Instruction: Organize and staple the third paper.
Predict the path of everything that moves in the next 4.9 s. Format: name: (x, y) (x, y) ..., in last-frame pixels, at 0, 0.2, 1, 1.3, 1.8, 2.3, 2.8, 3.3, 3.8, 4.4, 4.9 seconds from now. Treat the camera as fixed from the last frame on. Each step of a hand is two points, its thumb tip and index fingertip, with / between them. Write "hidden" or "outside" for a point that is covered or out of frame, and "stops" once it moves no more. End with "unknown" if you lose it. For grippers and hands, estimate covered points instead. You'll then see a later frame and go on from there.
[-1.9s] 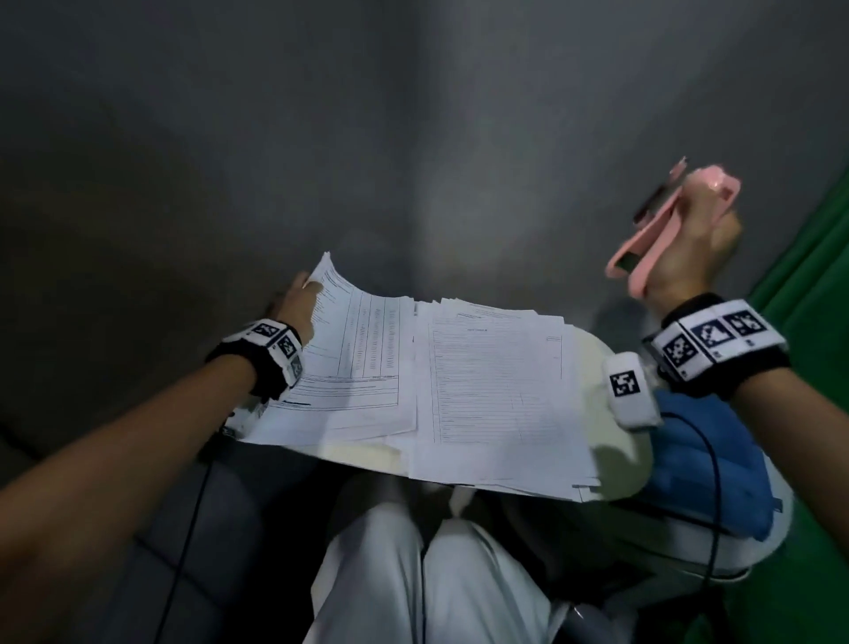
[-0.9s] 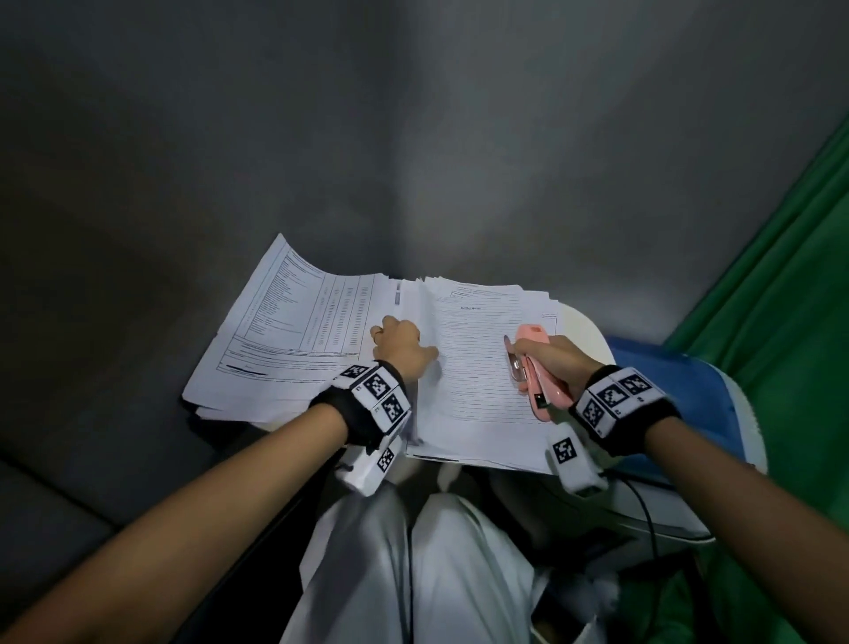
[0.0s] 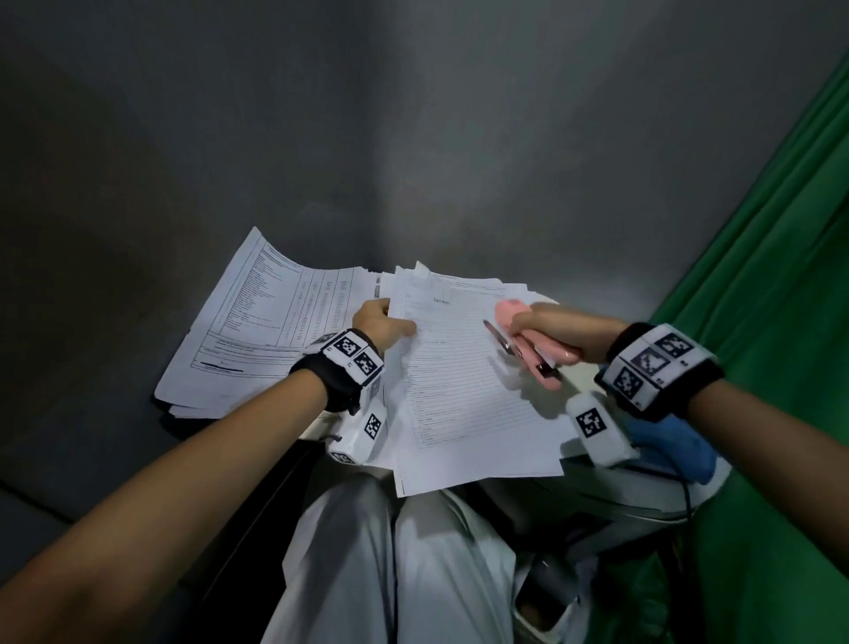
pink stapler: (528, 341) (498, 316) (437, 322) (436, 317) (504, 323) (512, 333) (501, 322) (495, 314) (497, 310) (558, 278) (572, 202)
paper set with titled menu table: (471, 385) (472, 392) (474, 410) (475, 411) (478, 405) (479, 407) (478, 407) (477, 400) (475, 388) (447, 327) (477, 237)
left hand: (415, 331)/(408, 316) (418, 324)/(408, 317) (422, 337)/(402, 343) (424, 339)/(402, 345) (405, 345)/(393, 298) (408, 359)/(412, 323) (408, 360)/(417, 326) (410, 359)/(418, 325) (411, 360)/(419, 325) (396, 247)/(391, 238) (445, 190)/(418, 167)
right hand: (512, 332)/(508, 345) (481, 302)/(479, 302) (433, 318)/(438, 300) (434, 306)/(445, 297) (494, 310)/(507, 303) (506, 321)/(514, 313) (500, 323)/(503, 306) (491, 312)/(503, 293) (497, 291)/(507, 286) (521, 287)/(527, 283) (515, 248)/(532, 218)

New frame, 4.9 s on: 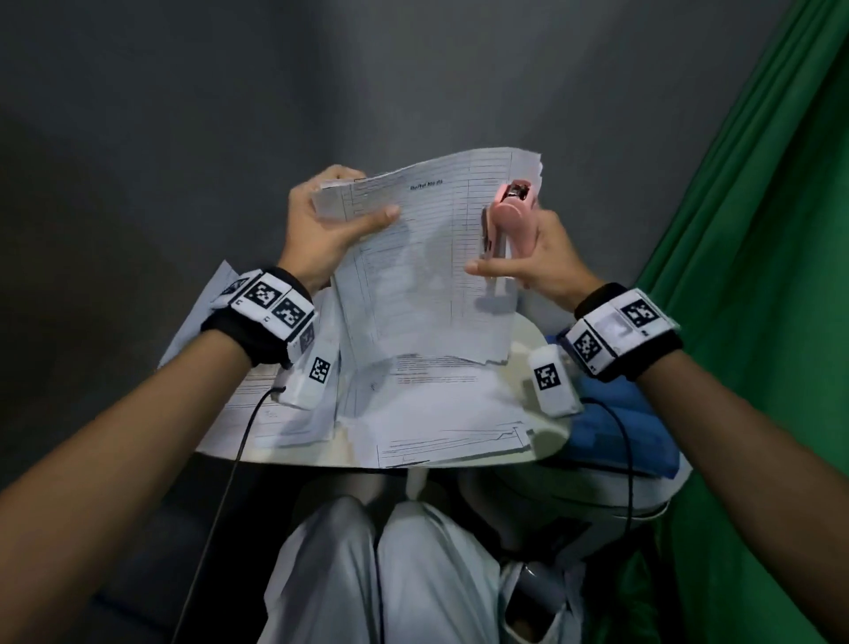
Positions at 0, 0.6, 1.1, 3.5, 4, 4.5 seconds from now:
pink stapler: (512, 223) (513, 271) (513, 336) hidden hidden hidden
paper set with titled menu table: (427, 259) (436, 275) (455, 395) hidden hidden hidden
left hand: (397, 218)/(370, 199) (390, 258)/(362, 233) (405, 348)/(422, 343) unknown
right hand: (463, 267)/(480, 238) (471, 294)/(490, 279) (482, 362)/(499, 351) unknown

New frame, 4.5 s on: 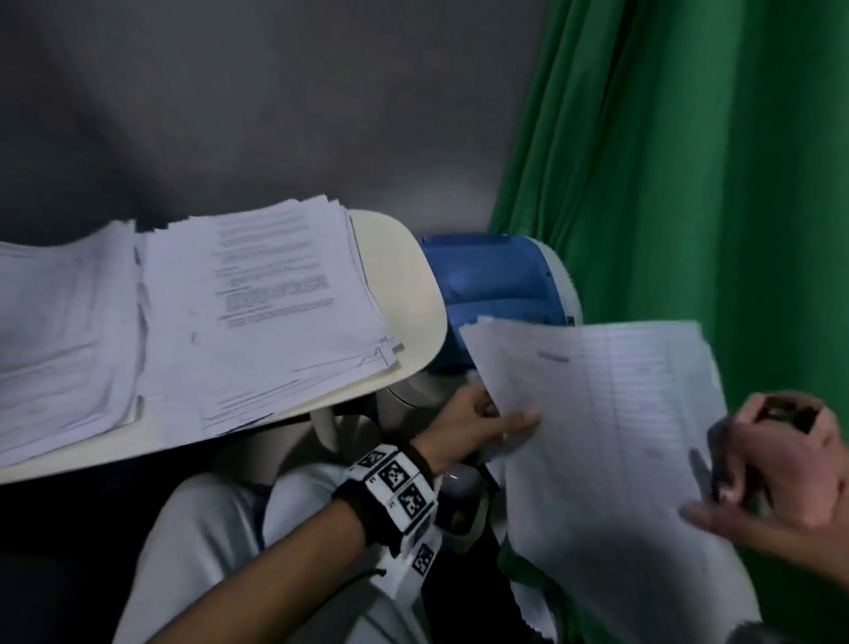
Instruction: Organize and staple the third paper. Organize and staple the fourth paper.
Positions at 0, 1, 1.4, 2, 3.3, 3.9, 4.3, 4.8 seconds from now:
pink stapler: hidden (340, 55) outside outside outside (354, 254) (343, 277) (350, 304)
paper set with titled menu table: hidden (139, 144) (162, 149) (157, 158) (44, 327) outside outside outside

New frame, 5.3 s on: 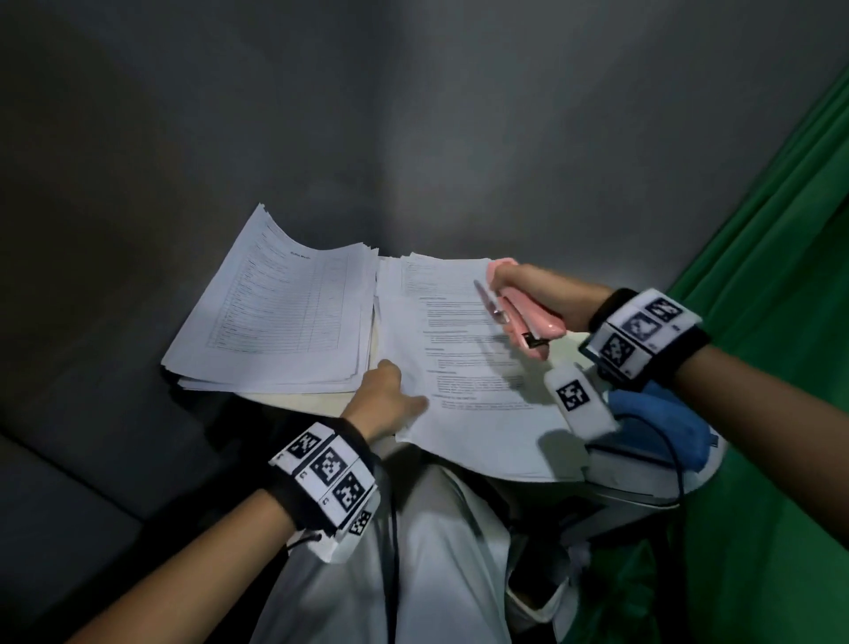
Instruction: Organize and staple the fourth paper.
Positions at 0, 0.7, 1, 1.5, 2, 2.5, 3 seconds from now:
pink stapler: (520, 309) (431, 313) (423, 305) (457, 292) (519, 325) (511, 311) (516, 286)
paper set with text paragraphs: (475, 372) (460, 390) (463, 391) (465, 391) (476, 386) (478, 392) (480, 392)
left hand: (426, 395)/(400, 377) (444, 388)/(416, 341) (443, 389)/(418, 338) (444, 388)/(416, 347) (483, 354)/(464, 311) (477, 358)/(479, 307) (479, 358)/(476, 307)
right hand: (488, 290)/(491, 302) (426, 303)/(429, 292) (416, 299)/(424, 289) (454, 276)/(461, 269) (519, 318)/(519, 302) (508, 305)/(515, 296) (514, 280)/(524, 274)

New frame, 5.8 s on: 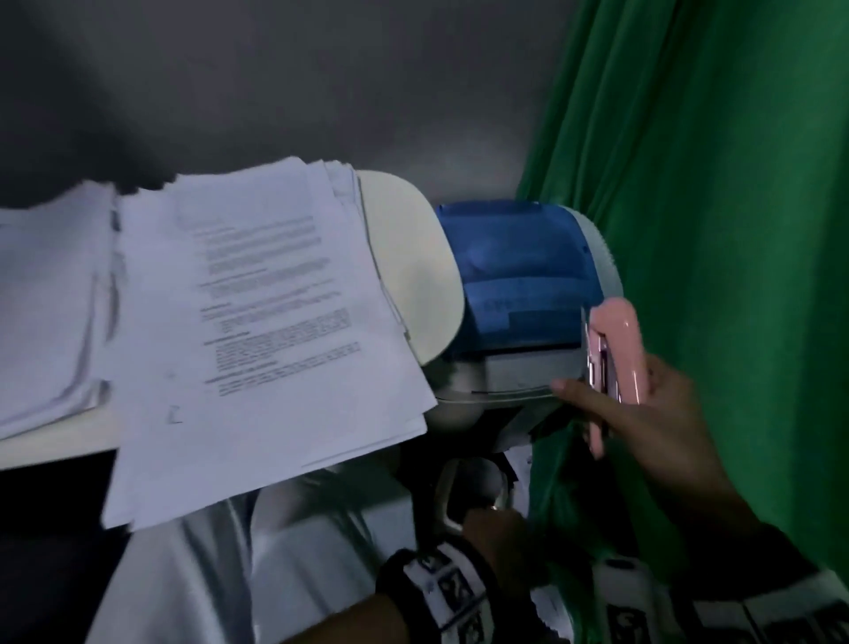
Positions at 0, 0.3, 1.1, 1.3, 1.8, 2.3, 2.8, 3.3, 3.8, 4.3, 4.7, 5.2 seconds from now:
pink stapler: (616, 365) (388, 192) (252, 222) (244, 190) outside (264, 21) outside outside outside outside outside outside
paper set with text paragraphs: (265, 339) (265, 339) (271, 340) (273, 323) (64, 103) (90, 105) (109, 108) (40, 72) (116, 108) (74, 71) (72, 85) (87, 100)
right hand: (555, 389)/(587, 376) (377, 257)/(390, 228) (279, 266)/(268, 230) (251, 238)/(247, 213) (171, 91)/(222, 70) (201, 113)/(233, 75) (180, 81)/(195, 29) outside outside (176, 13)/(220, 11) outside outside

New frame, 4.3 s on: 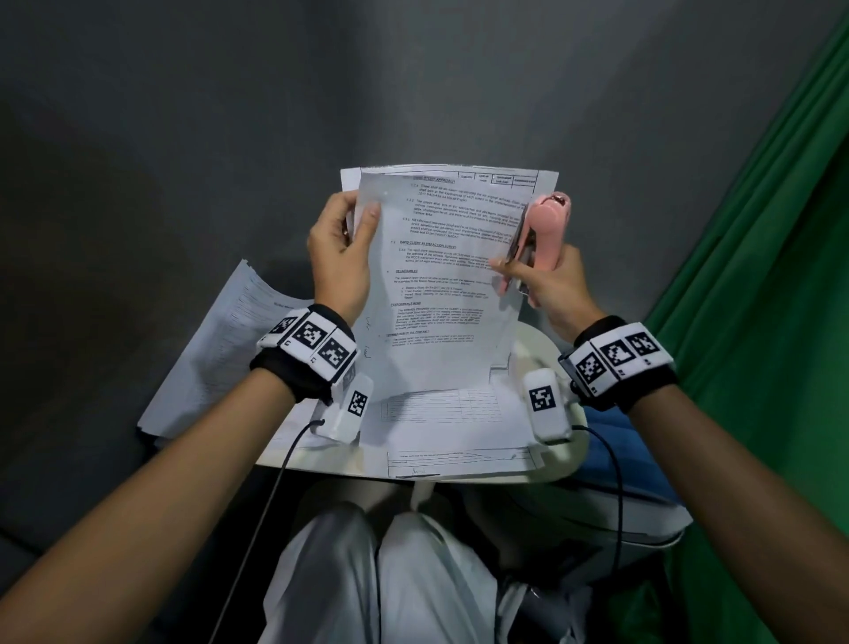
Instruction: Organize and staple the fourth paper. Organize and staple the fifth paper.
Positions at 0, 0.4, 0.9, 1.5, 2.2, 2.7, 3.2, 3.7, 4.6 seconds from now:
pink stapler: (541, 239) (548, 228) (592, 163) (419, 159) (415, 146) (426, 155) (515, 161) (528, 324) (486, 387)
paper set with text paragraphs: (438, 279) (438, 287) (442, 294) (446, 299) (435, 284) (440, 297) (348, 336) (283, 366) (261, 357)
paper set with lined table: (444, 414) (444, 414) (444, 414) (444, 414) (444, 414) (444, 414) (444, 414) (444, 414) (448, 375)
left hand: (375, 202)/(379, 203) (363, 210)/(364, 223) (369, 221)/(373, 212) (379, 235)/(384, 232) (371, 224)/(374, 215) (395, 230)/(371, 236) (301, 335)/(279, 280) (262, 341)/(276, 291) (408, 370)/(368, 345)
right hand: (494, 264)/(504, 258) (487, 247)/(509, 236) (526, 186)/(564, 164) (466, 94)/(453, 119) (463, 78)/(439, 104) (469, 91)/(462, 120) (584, 96)/(536, 127) (532, 302)/(526, 313) (467, 376)/(471, 378)

